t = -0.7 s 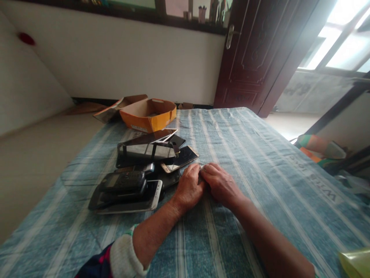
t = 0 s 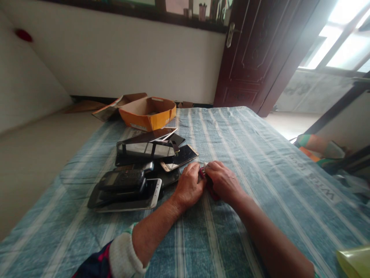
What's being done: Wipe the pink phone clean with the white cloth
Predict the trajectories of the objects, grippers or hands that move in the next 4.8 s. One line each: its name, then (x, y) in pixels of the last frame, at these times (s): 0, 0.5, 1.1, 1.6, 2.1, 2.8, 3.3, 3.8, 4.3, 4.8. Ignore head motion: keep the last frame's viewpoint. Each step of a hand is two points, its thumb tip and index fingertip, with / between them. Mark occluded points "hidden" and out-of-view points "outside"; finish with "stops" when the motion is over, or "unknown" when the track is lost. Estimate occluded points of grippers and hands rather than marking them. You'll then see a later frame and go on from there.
white cloth: (202, 166) (207, 166) (212, 165) (212, 163) (210, 163) (211, 169) (217, 177) (209, 172) (212, 174) (217, 172)
left hand: (202, 178)/(204, 172) (202, 179)/(204, 172) (203, 179)/(205, 171) (203, 179)/(205, 170) (211, 192)/(211, 171) (220, 189)/(208, 173) (209, 184)/(210, 167) (203, 181)/(210, 166) (205, 181)/(210, 165) (211, 182)/(208, 165)
right hand: (210, 175)/(205, 178) (212, 176)/(207, 181) (218, 174)/(211, 175) (219, 172)/(211, 175) (216, 169)/(207, 171) (217, 184)/(215, 187) (220, 188)/(215, 189) (212, 183)/(204, 181) (216, 182)/(210, 184) (222, 181)/(217, 182)

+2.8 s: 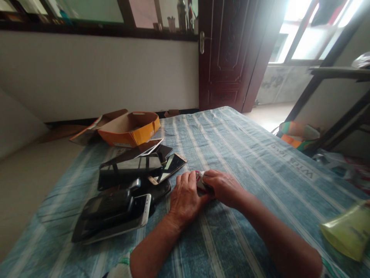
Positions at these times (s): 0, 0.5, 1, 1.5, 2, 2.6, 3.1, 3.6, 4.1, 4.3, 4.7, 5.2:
pink phone: (201, 185) (199, 181) (195, 182) (197, 182) (200, 181) (202, 184) (200, 184) (206, 178) (202, 183) (205, 178) (203, 183) (201, 183)
white cloth: (201, 174) (207, 181) (199, 178) (201, 179) (208, 176) (211, 173) (204, 178) (200, 182) (210, 175) (199, 182) (214, 171) (212, 174)
left hand: (212, 192)/(199, 178) (201, 190)/(200, 172) (195, 187)/(200, 171) (197, 187)/(200, 170) (203, 187)/(198, 171) (203, 189)/(201, 178) (200, 190)/(201, 178) (199, 190)/(200, 177) (201, 192)/(200, 179) (199, 190)/(200, 177) (203, 190)/(198, 175) (202, 189)/(195, 186)
right hand: (209, 188)/(208, 191) (211, 191)/(207, 194) (203, 188)/(196, 187) (206, 187)/(202, 189) (213, 183)/(209, 186) (216, 181)/(211, 184) (208, 187)/(203, 187) (205, 191)/(198, 191) (213, 185)/(208, 186) (203, 191)/(197, 190) (221, 178)/(214, 179) (216, 181)/(211, 184)

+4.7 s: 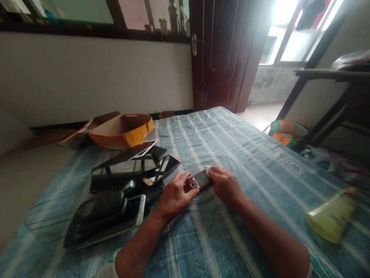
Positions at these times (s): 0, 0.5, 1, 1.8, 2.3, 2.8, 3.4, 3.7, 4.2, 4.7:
pink phone: (197, 182) (196, 183) (197, 183) (202, 184) (197, 186) (208, 177) (201, 183) stops
white cloth: (208, 170) (205, 173) (207, 171) (210, 169) (203, 177) (195, 180) (209, 173) (205, 174) (214, 166) (208, 171)
left hand: (197, 189)/(193, 175) (196, 188)/(190, 186) (196, 190)/(189, 188) (195, 191)/(194, 186) (197, 190)/(195, 191) stops
right hand: (215, 177)/(208, 178) (210, 180)/(205, 183) (211, 176)/(204, 177) (216, 175)/(211, 179) (205, 183)/(203, 190) (198, 188)/(194, 193) (211, 179)/(206, 183) (206, 181)/(202, 187) (219, 171)/(210, 173) (211, 179)/(206, 184)

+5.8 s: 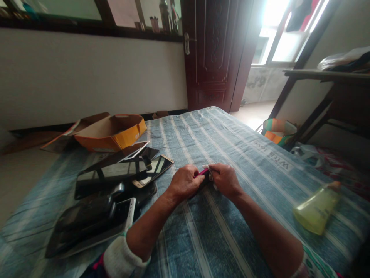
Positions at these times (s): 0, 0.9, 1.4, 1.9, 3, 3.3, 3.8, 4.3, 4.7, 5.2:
pink phone: (203, 175) (201, 175) (192, 180) (194, 179) (188, 188) (191, 183) (192, 186) (194, 186) (196, 185) (192, 184)
white cloth: (210, 175) (204, 164) (202, 181) (203, 172) (187, 177) (197, 167) (200, 179) (202, 185) (205, 177) (197, 176)
left hand: (202, 176)/(200, 182) (202, 170)/(204, 172) (189, 177)/(190, 179) (190, 180)/(193, 177) (189, 184)/(193, 184) (189, 184)/(191, 183) (193, 187)/(195, 186) (194, 189)/(198, 188) (194, 189)/(197, 188) (191, 185)/(194, 184)
right hand: (212, 171)/(204, 174) (209, 170)/(198, 170) (202, 177)/(195, 181) (208, 171)/(198, 166) (193, 181)/(182, 186) (206, 172)/(194, 171) (209, 176)/(201, 184) (206, 187)/(193, 190) (209, 175)/(199, 178) (204, 178)/(192, 180)

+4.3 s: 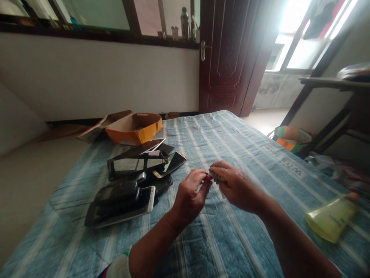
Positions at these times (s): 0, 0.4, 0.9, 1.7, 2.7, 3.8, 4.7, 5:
pink phone: (209, 178) (211, 177) (207, 176) (206, 172) (200, 176) (201, 179) (204, 176) (206, 176)
white cloth: (217, 178) (220, 171) (212, 169) (216, 178) (209, 169) hidden (215, 169) (220, 178)
left hand: (209, 181)/(212, 180) (209, 180)/(212, 181) (206, 177)/(209, 177) (203, 177)/(205, 176) (196, 182)/(201, 179) (200, 181)/(202, 181) stops
right hand: (220, 180)/(208, 182) (223, 170)/(214, 172) (218, 172)/(207, 173) (215, 171)/(208, 167) (213, 175)/(203, 173) (212, 177)/(205, 175) (218, 173)/(211, 173) (225, 171)/(215, 169)

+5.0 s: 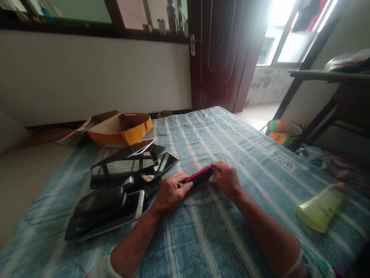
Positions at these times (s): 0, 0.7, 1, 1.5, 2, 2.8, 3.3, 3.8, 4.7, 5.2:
pink phone: (198, 176) (199, 175) (199, 175) (196, 170) (200, 176) (196, 180) (196, 180) (191, 181) (195, 180) (196, 180)
white cloth: (213, 177) (214, 178) (213, 178) (215, 168) (212, 171) (205, 180) (206, 177) (193, 181) (204, 178) (205, 178)
left hand: (192, 183)/(195, 183) (191, 178)/(193, 183) (191, 178)/(193, 182) (189, 176)/(191, 176) (194, 187)/(197, 184) (194, 188)/(193, 183) (194, 190)/(191, 183) (191, 188)/(191, 182) (194, 189)/(191, 183) (194, 190)/(191, 183)
right hand: (217, 170)/(208, 168) (216, 171)/(207, 169) (214, 171)/(205, 169) (219, 166)/(211, 163) (215, 165)/(208, 162) (211, 187)/(200, 175) (212, 177)/(202, 176) (198, 184)/(189, 184) (207, 178)/(200, 178) (208, 177)/(201, 175)

